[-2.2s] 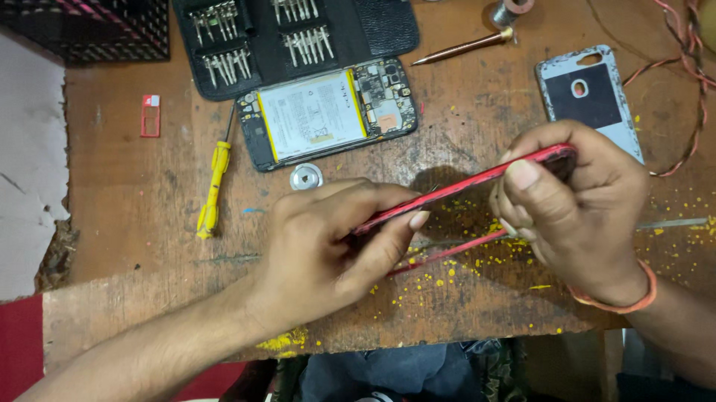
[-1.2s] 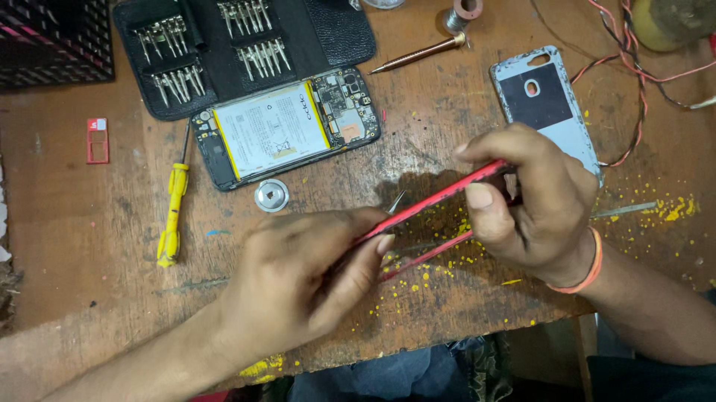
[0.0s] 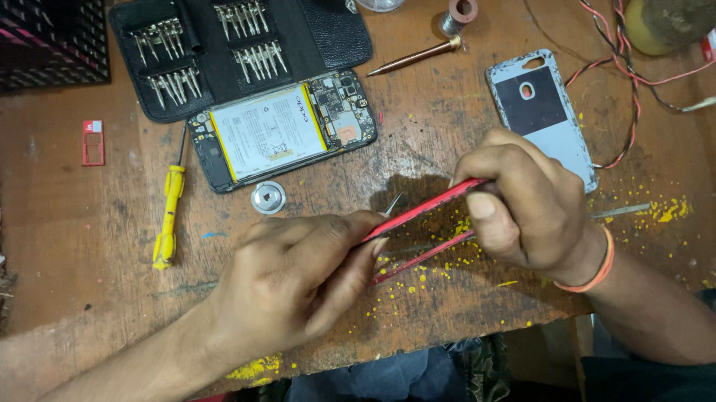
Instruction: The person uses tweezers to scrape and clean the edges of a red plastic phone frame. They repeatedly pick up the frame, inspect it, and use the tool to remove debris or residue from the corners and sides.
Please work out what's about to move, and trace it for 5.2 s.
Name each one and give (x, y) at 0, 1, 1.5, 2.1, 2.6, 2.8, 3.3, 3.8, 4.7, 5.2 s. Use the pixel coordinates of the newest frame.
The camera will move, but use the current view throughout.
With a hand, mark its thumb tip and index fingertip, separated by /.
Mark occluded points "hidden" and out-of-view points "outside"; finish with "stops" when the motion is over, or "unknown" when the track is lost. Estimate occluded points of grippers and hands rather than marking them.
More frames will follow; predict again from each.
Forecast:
red plastic phone frame: (423, 227) (416, 228) (414, 228) (407, 229) (408, 221) (413, 219) (431, 223) (437, 238) stops
left hand: (368, 252)/(369, 223) (364, 248)/(367, 216) (363, 250)/(367, 217) (363, 248)/(367, 215) (359, 239)/(362, 210) (363, 237)/(365, 211) (375, 251)/(379, 224) (391, 274)/(389, 260) (388, 276)/(386, 268) (386, 274)/(384, 266)
right hand: (475, 179)/(469, 175) (466, 180)/(459, 170) (472, 179)/(459, 168) (468, 185)/(458, 173) (454, 189)/(448, 163) (455, 184)/(456, 164) (474, 185)/(464, 189) (477, 206)/(488, 215) (471, 202)/(477, 204) (470, 208)/(491, 211)

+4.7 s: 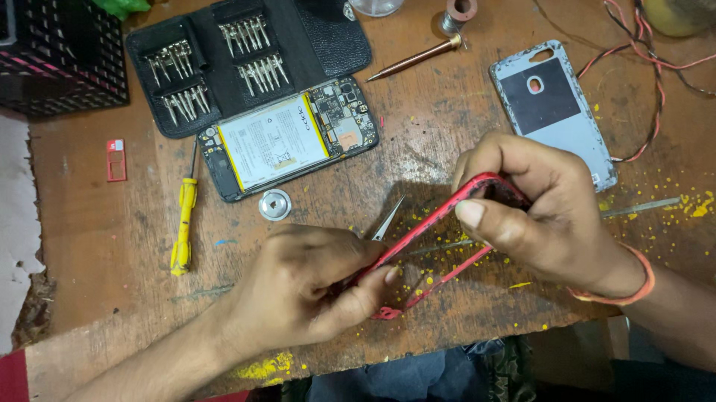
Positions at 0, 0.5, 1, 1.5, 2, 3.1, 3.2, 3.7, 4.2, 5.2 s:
red plastic phone frame: (432, 245) (432, 250) (402, 261) (377, 287) (372, 295) (368, 297) (368, 297) (368, 299) (368, 301) (368, 282)
left hand: (384, 283)/(382, 274) (382, 281)/(381, 273) (373, 249)/(382, 214) (372, 247)/(370, 255) (371, 259)/(365, 268) (361, 260)/(361, 273) (364, 261)/(359, 274) (359, 264)/(362, 276) (362, 270)/(367, 277) (370, 251)/(357, 226)
right hand: (466, 209)/(474, 210) (466, 214)/(489, 216) (448, 200)/(437, 221) (403, 225)/(407, 247) (399, 237)/(409, 259) (400, 239)/(405, 266) (399, 240)/(403, 266) (399, 241)/(403, 268) (399, 246)/(405, 271) (410, 217)/(411, 243)

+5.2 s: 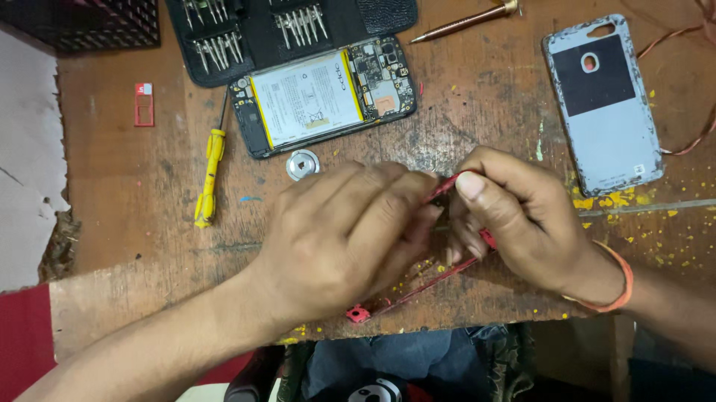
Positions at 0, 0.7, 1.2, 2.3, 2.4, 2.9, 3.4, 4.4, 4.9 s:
red plastic phone frame: (416, 246) (413, 248) (426, 236) (506, 194) (499, 209) (495, 208) (411, 257) (456, 268) (456, 269)
perforated metal tweezers: (425, 173) (425, 173) (425, 173) (425, 173) (425, 173) (375, 169) (326, 181) stops
left hand: (430, 211)/(421, 182) (410, 203)/(406, 179) (366, 171)/(355, 171) (435, 253)/(412, 232) (447, 279)/(423, 254) (427, 229)/(394, 199) (422, 214)/(426, 160) (409, 214)/(439, 210) (412, 222)/(444, 202)
right hand: (468, 182)/(460, 211) (477, 192)/(427, 189) (497, 167)/(450, 178) (625, 139)/(570, 136) (632, 162)/(581, 167) (627, 152)/(598, 173) (478, 204)/(462, 200) (458, 209)/(466, 207) (459, 207)/(471, 208)

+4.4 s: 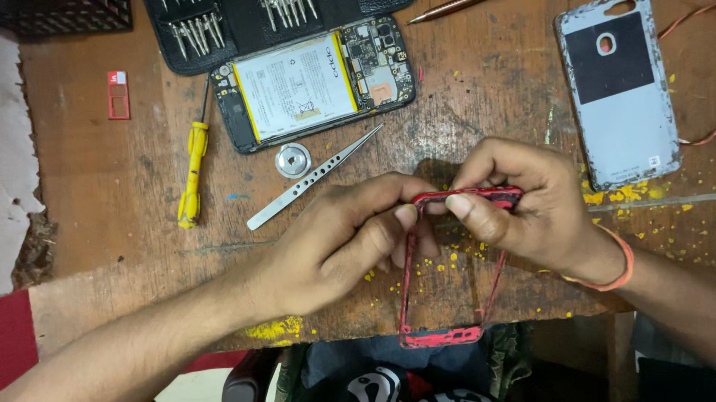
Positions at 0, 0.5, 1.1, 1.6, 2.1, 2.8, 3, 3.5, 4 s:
red plastic phone frame: (454, 268) (455, 269) (451, 267) (450, 269) (453, 269) (467, 271) (479, 265) (493, 275) (483, 272)
left hand: (404, 213)/(436, 207) (407, 221)/(442, 199) (404, 218)/(437, 203) (416, 217)/(437, 211) (414, 219)/(421, 222) (427, 214)/(425, 218) (426, 219)/(424, 219) (432, 230)/(430, 233) (429, 223)/(423, 235)
right hand: (456, 206)/(465, 202) (457, 203)/(470, 204) (470, 200)/(465, 201) (468, 203)/(463, 205) (465, 203)/(455, 210) (458, 199)/(453, 204) (466, 192)/(459, 196) (458, 207)/(453, 210) (458, 200)/(457, 208)

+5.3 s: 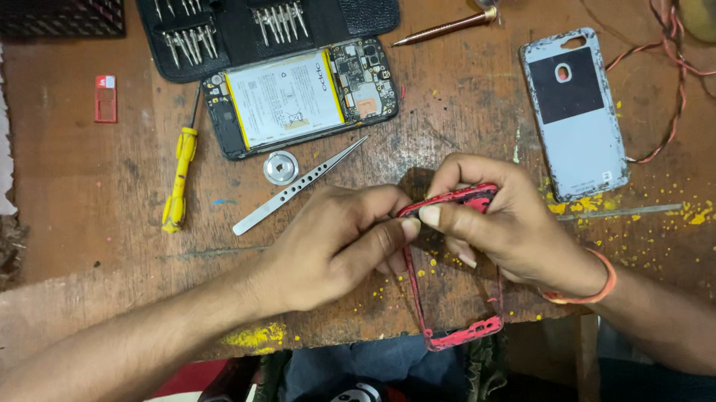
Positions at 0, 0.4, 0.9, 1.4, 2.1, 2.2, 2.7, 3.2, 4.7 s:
red plastic phone frame: (454, 268) (450, 269) (419, 277) (420, 278) (422, 276) (425, 277) (428, 277) (426, 279) (385, 287)
left hand: (411, 223)/(409, 237) (403, 218)/(399, 240) (404, 213)/(398, 233) (407, 216)/(401, 235) (398, 216)/(399, 233) (400, 216)/(399, 236) (405, 217)/(400, 239) (406, 219)/(402, 239) (404, 222)/(398, 223)
right hand: (432, 212)/(435, 215) (446, 203)/(439, 213) (443, 208)/(422, 214) (434, 212)/(428, 221) (441, 210)/(428, 218) (443, 213)/(429, 217) (433, 216)/(428, 222) (440, 214)/(435, 219) (437, 233)/(423, 228)

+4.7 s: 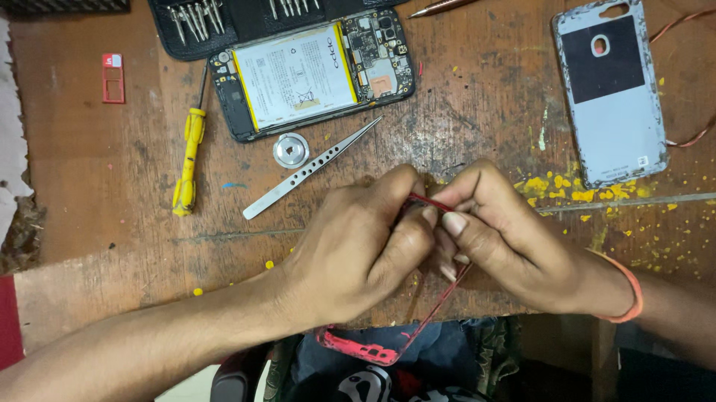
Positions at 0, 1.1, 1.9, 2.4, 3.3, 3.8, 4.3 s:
red plastic phone frame: (401, 279) (402, 281) (402, 281) (428, 285) (427, 287) (446, 275) (443, 273)
left hand: (426, 213)/(418, 213) (432, 221)/(414, 219) (434, 230)/(414, 227) (429, 222)/(420, 225) (438, 233)/(413, 227) (430, 221)/(418, 223) (435, 221)/(419, 222)
right hand: (460, 224)/(443, 217) (467, 232)/(446, 225) (472, 236)/(449, 226) (470, 225)/(450, 220) (463, 232)/(451, 230) (457, 223)/(450, 207) (446, 218)/(462, 197)

